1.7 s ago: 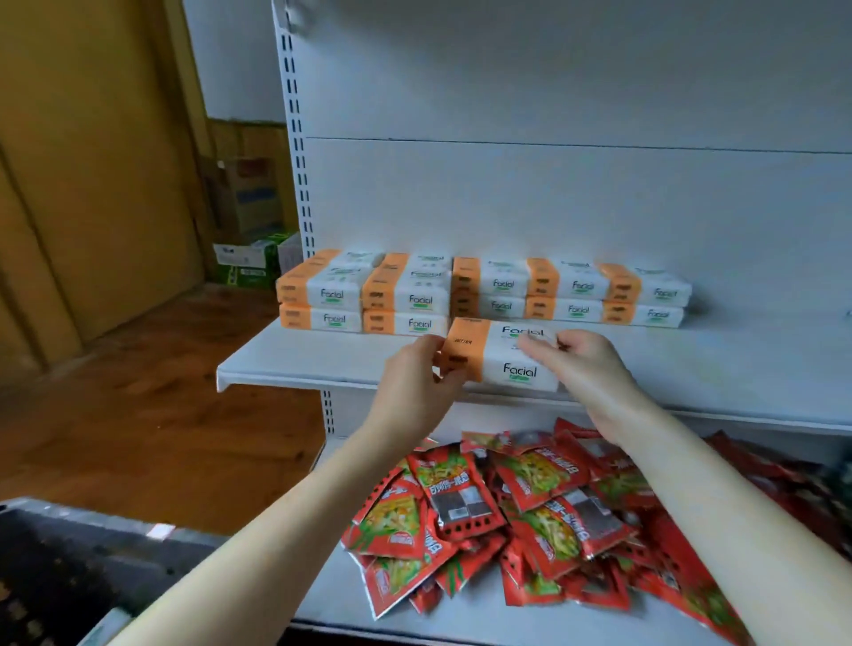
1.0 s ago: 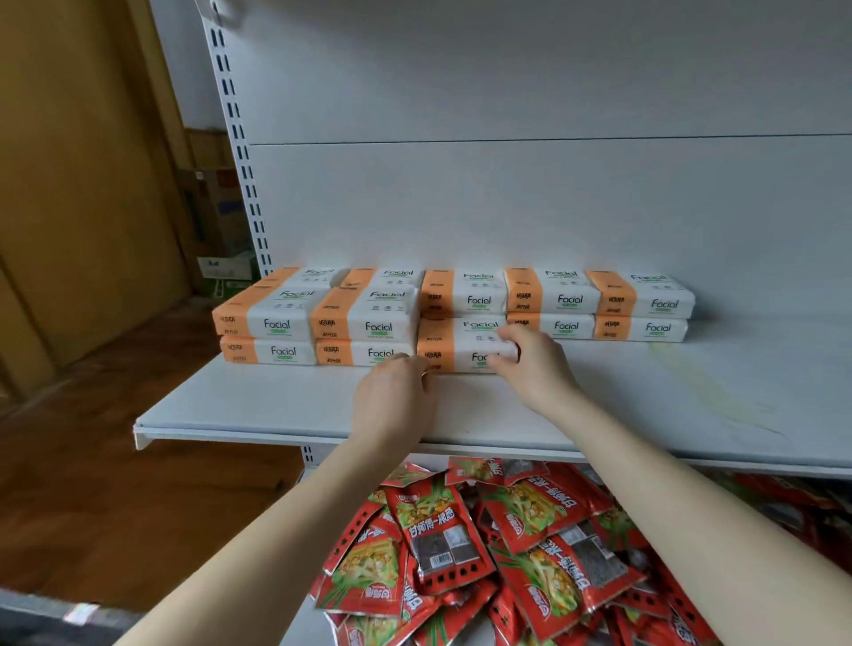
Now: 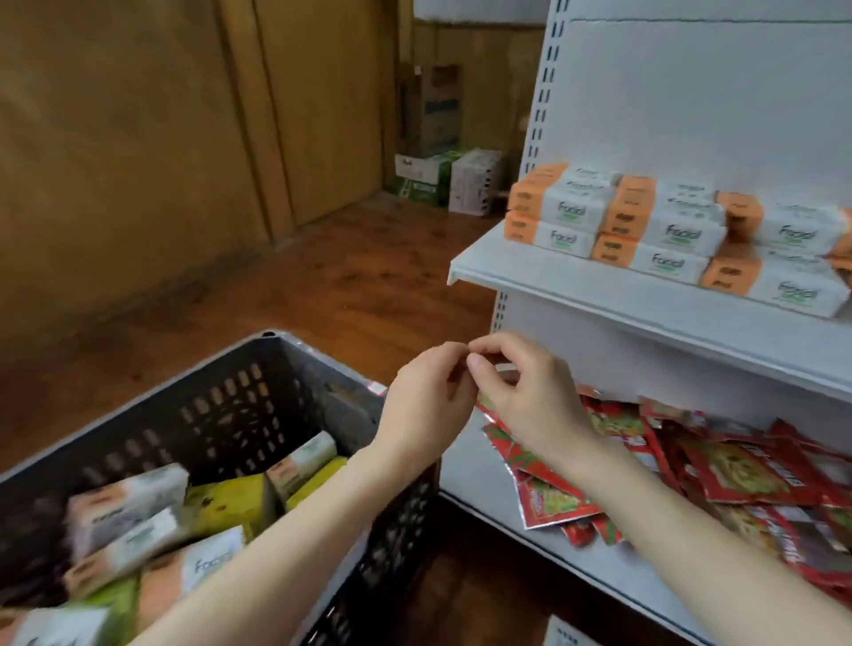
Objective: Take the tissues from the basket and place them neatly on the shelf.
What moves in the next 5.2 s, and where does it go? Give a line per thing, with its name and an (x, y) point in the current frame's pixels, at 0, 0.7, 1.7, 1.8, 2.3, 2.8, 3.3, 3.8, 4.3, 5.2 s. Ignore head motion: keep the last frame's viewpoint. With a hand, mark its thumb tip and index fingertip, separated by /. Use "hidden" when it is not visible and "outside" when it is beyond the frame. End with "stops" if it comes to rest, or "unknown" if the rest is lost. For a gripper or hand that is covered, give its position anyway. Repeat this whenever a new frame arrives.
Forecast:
orange and white Facial tissue pack: (302, 465) (286, 458) (336, 348) (375, 338) (760, 285) (841, 218) (787, 238) (775, 241) stops
orange and white Facial tissue pack: (128, 505) (128, 505) (128, 505) (128, 505) (128, 505) (128, 505) (128, 505) (128, 505) (128, 505) (191, 477)
left hand: (470, 365)/(477, 357) (289, 476)/(280, 457) (318, 374)/(283, 354) (347, 359)/(328, 354) (695, 314)/(657, 283) (768, 220)/(763, 192) (729, 250)/(714, 225) (703, 257)/(692, 256) (241, 457)/(245, 447) (180, 455)/(168, 465)
right hand: (469, 356)/(460, 354) (327, 452)/(326, 449) (394, 352)/(395, 341) (436, 346)/(434, 333) (807, 297)/(805, 303) outside (810, 283)/(825, 249) (756, 269)/(757, 260) (245, 446)/(241, 450) (202, 420)/(203, 425)

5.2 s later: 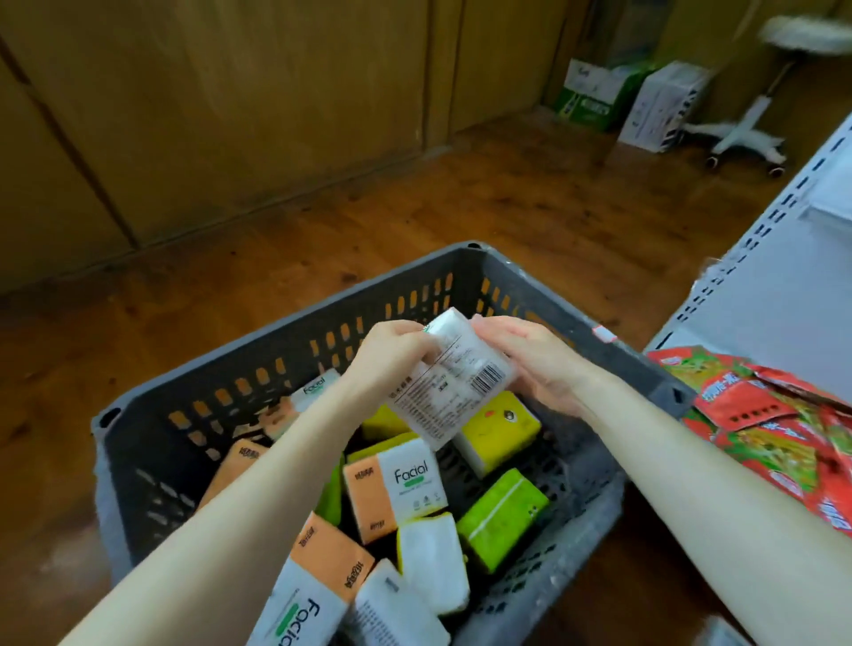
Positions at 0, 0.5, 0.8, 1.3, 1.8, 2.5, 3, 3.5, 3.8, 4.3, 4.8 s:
orange and white Facial tissue pack: (449, 378) outside outside hidden outside outside outside stops
orange and white Facial tissue pack: (301, 404) (301, 404) (301, 404) (301, 404) (301, 404) (301, 404) (301, 404) (301, 404) (315, 405) (373, 382) (556, 315)
left hand: (436, 352)/(429, 360) (781, 320)/(793, 271) outside outside outside outside outside (479, 380)/(476, 378) (327, 400)/(320, 373) (374, 383)/(368, 361) (517, 318)/(486, 317)
right hand: (466, 323)/(454, 328) outside/(839, 268) outside outside outside outside outside (488, 369)/(480, 358) (383, 397)/(377, 392) (391, 356)/(400, 376) (602, 319)/(594, 297)

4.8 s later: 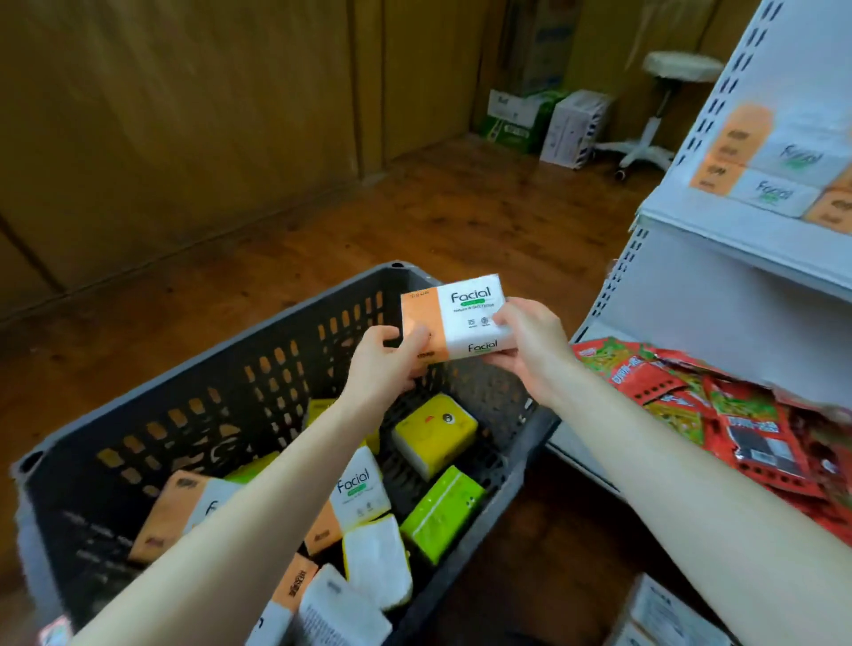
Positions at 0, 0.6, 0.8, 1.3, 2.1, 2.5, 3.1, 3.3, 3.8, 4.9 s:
orange and white Facial tissue pack: (458, 320) outside outside outside outside outside stops
orange and white Facial tissue pack: (347, 495) (347, 495) (347, 495) (347, 495) (347, 495) (347, 495) (347, 495) (347, 495) (342, 496) (792, 300)
left hand: (424, 325)/(403, 327) outside outside outside outside outside (833, 332)/(814, 309) (559, 367)/(552, 346) (330, 495)/(318, 466) (722, 304)/(698, 300)
right hand: (496, 319)/(489, 301) outside outside outside outside outside (828, 328)/(827, 304) (574, 350)/(568, 326) (374, 464)/(380, 468) (821, 303)/(848, 270)

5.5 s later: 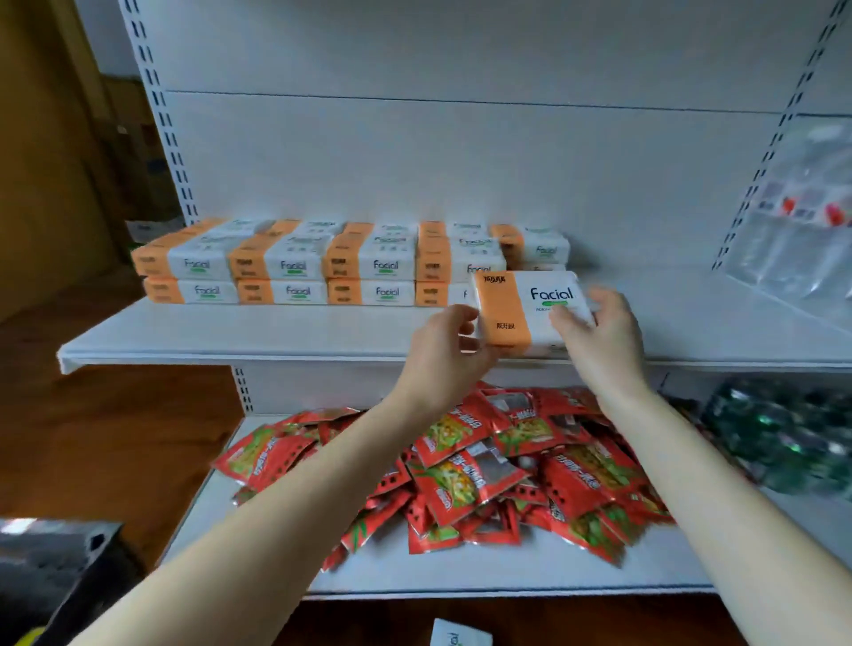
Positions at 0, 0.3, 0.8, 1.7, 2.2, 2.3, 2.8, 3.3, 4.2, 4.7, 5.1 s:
orange and white Facial tissue pack: (532, 310) (573, 312) (549, 286) stops
orange and white Facial tissue pack: outside outside outside outside outside outside outside outside (265, 350) (523, 272) (553, 259)
left hand: (493, 336)/(477, 307) (535, 323)/(522, 308) (516, 308)/(509, 306) (485, 294)/(483, 283) (4, 536)/(30, 512) outside outside outside (201, 345)/(198, 369) (489, 280)/(474, 237) (523, 281)/(514, 265)
right hand: (554, 302)/(572, 287) (567, 338)/(592, 296) (549, 308)/(570, 271) (499, 280)/(496, 271) outside outside outside outside (303, 342)/(308, 339) (562, 274)/(569, 260) (596, 251)/(587, 247)

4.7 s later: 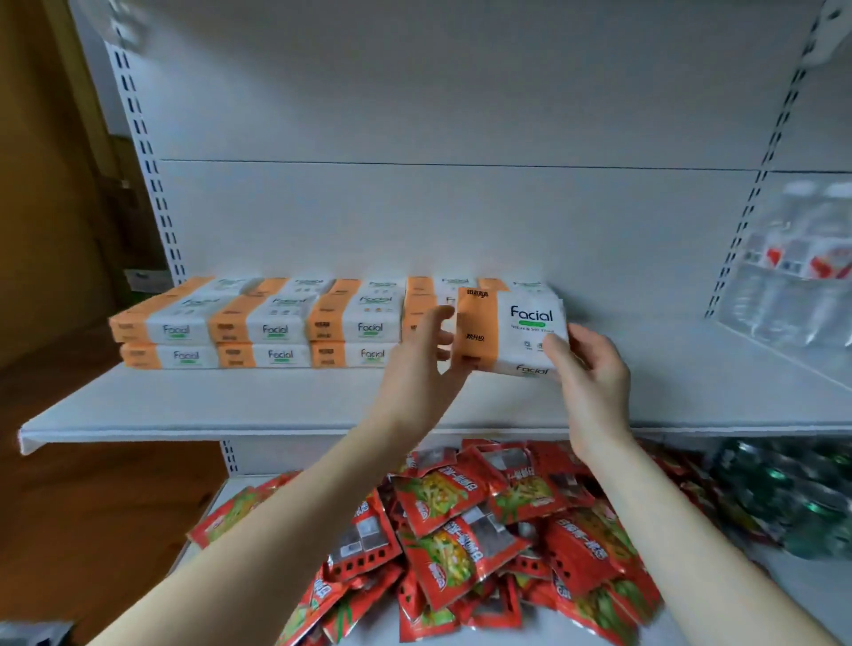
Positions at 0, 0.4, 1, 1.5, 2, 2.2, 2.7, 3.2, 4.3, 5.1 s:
orange and white Facial tissue pack: (510, 332) (542, 313) (531, 322) (534, 302) stops
orange and white Facial tissue pack: hidden hidden hidden hidden hidden hidden hidden hidden (90, 376) (126, 376)
left hand: (472, 346)/(456, 301) (511, 339)/(501, 323) (499, 365)/(498, 325) (413, 362)/(409, 344) outside outside unknown
right hand: (548, 338)/(555, 322) (583, 308)/(574, 305) (577, 304)/(580, 303) (443, 357)/(427, 358) outside outside outside outside (119, 371)/(151, 381) (159, 392)/(182, 359)

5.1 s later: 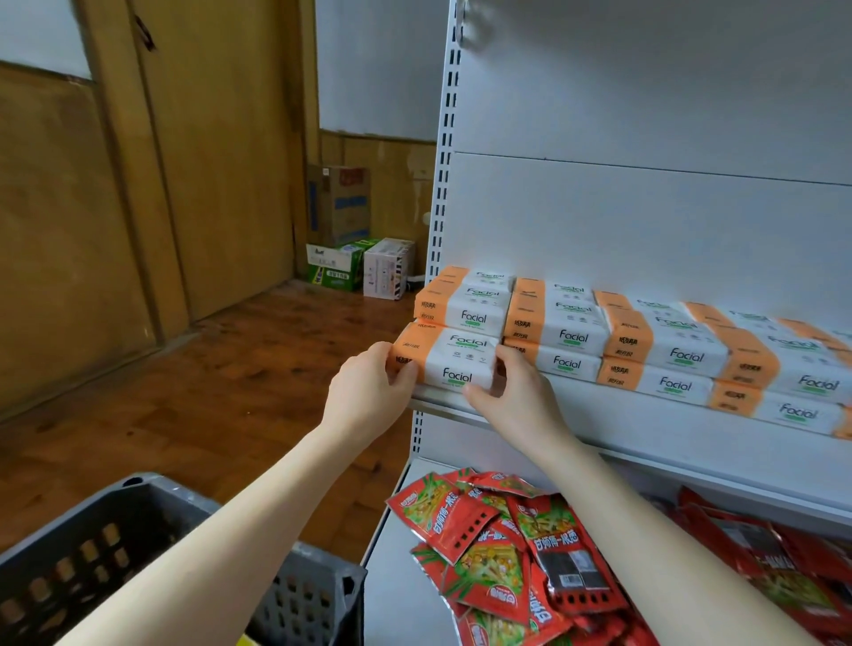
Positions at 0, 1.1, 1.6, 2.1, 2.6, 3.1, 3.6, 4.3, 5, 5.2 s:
orange and white Facial tissue pack: (445, 357) (442, 374) stops
orange and white Facial tissue pack: outside outside outside outside (214, 605) (440, 325) (447, 331) stops
left hand: (415, 356)/(404, 361) (243, 542)/(254, 521) outside outside (153, 582)/(163, 521) (387, 331)/(395, 340) (405, 332)/(408, 357) (389, 315)/(406, 354) (391, 332)/(396, 332) (391, 338)/(394, 336)
right hand: (467, 378)/(480, 349) (260, 568)/(253, 563) outside outside (245, 562)/(277, 526) (493, 309)/(486, 332) (497, 328)/(482, 340) (511, 322)/(483, 332) (497, 362)/(493, 355) (503, 367)/(498, 361)

